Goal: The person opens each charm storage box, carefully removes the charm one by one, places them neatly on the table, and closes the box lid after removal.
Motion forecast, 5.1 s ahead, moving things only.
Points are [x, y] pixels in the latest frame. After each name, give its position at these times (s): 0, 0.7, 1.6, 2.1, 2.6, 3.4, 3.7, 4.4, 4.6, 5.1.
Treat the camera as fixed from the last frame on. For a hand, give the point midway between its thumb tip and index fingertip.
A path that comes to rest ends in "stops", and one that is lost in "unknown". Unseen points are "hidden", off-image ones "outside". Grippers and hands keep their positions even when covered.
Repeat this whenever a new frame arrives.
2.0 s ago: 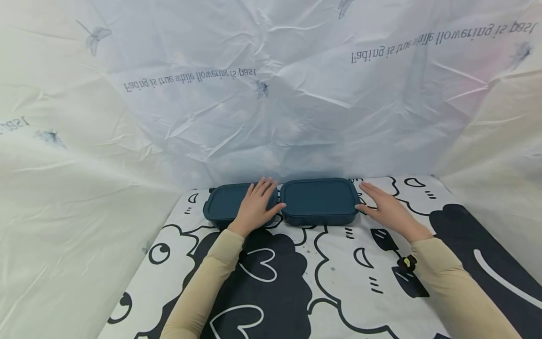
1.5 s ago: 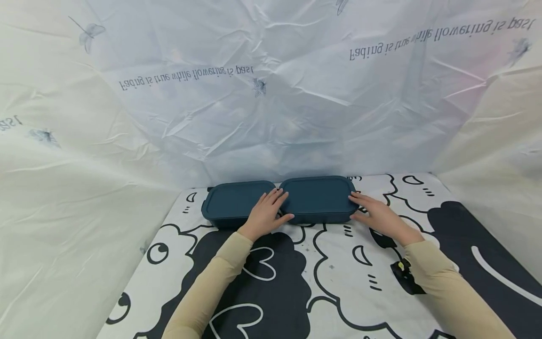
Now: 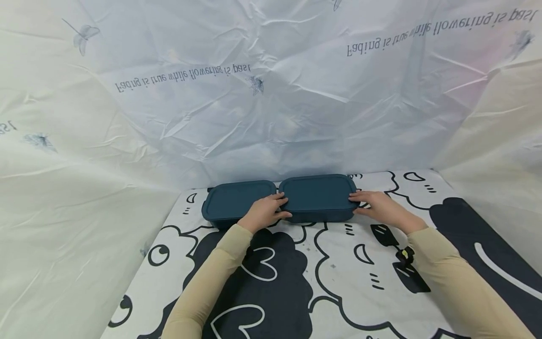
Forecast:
dark blue box lid: [318, 192] [319, 187] [322, 167] [308, 167] [294, 175] [292, 225] [295, 245] [298, 261] stops
left hand: [291, 209] [291, 195] [288, 159] [276, 143] [257, 147] [267, 183] [276, 198] [285, 215] stops
right hand: [355, 207] [355, 200] [362, 179] [352, 187] [332, 202] [321, 233] [322, 242] [325, 254] stops

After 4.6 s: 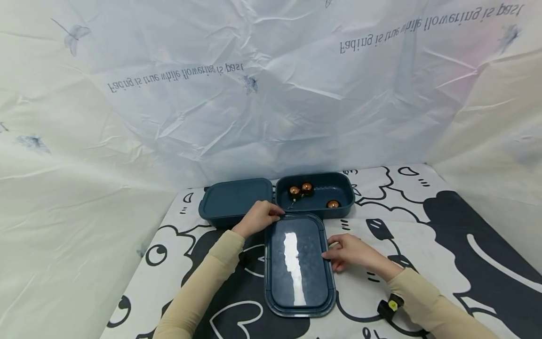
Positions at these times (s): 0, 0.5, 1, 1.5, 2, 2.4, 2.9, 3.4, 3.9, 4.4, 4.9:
left hand: [284, 217] [285, 218] [286, 218] [287, 223] [287, 225] [275, 227] [234, 225] [199, 212] [207, 215] [210, 213] unknown
right hand: [325, 254] [326, 250] [325, 251] [326, 252] [327, 254] [322, 245] [296, 226] [270, 206] [260, 216] [261, 213] [261, 210]

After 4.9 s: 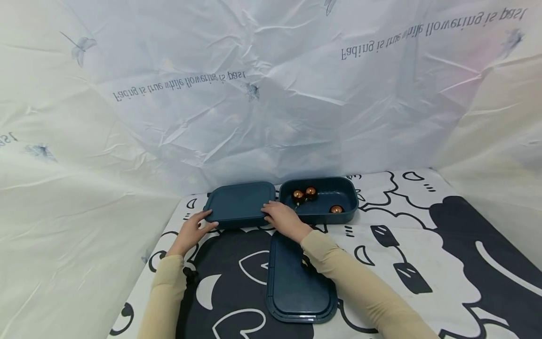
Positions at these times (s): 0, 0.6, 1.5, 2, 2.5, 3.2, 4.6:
dark blue box lid: [241, 202] [241, 201] [239, 192] [234, 181] [228, 175] [216, 177] [223, 192]
right hand: [263, 216] [264, 215] [263, 205] [261, 195] [261, 191] [257, 201] [259, 224]

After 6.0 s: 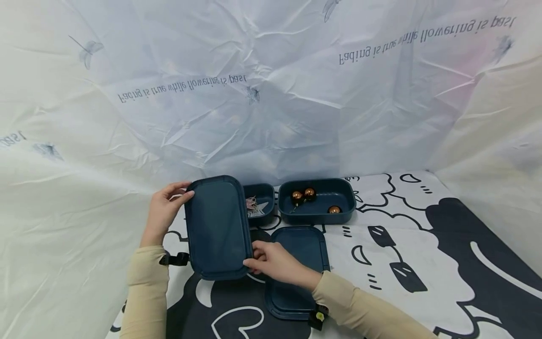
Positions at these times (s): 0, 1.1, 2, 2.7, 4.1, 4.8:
dark blue box lid: [218, 227] [229, 261] [230, 268] stops
left hand: [190, 187] [214, 219] [219, 229] [220, 232] [222, 236] [203, 214]
right hand: [244, 264] [256, 256] [259, 260] [257, 258] [254, 263] [261, 240]

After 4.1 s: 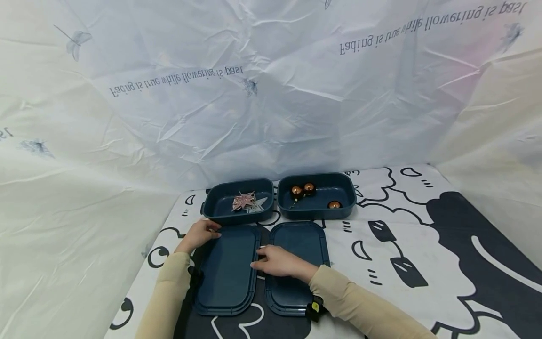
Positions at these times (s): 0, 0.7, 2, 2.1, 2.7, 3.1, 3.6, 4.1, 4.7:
shiny copper ball charm: [335, 204] [335, 204] [335, 204] [335, 204] [335, 204] [332, 206] [333, 205] [337, 193] [351, 177]
left hand: [220, 233] [201, 211] [216, 206] stops
right hand: [253, 260] [260, 237] [320, 160] [321, 161] [327, 186] [330, 198] [331, 207] [333, 188] [348, 170]

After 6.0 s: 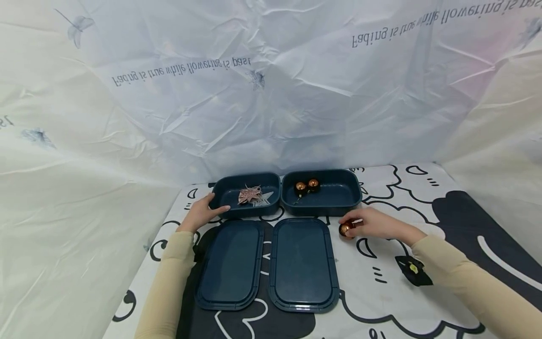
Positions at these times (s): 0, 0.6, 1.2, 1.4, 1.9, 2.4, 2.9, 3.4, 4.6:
right hand: [345, 230] [343, 236] [340, 237] [339, 235] [341, 217] [331, 185] [313, 178] [312, 180] [315, 191]

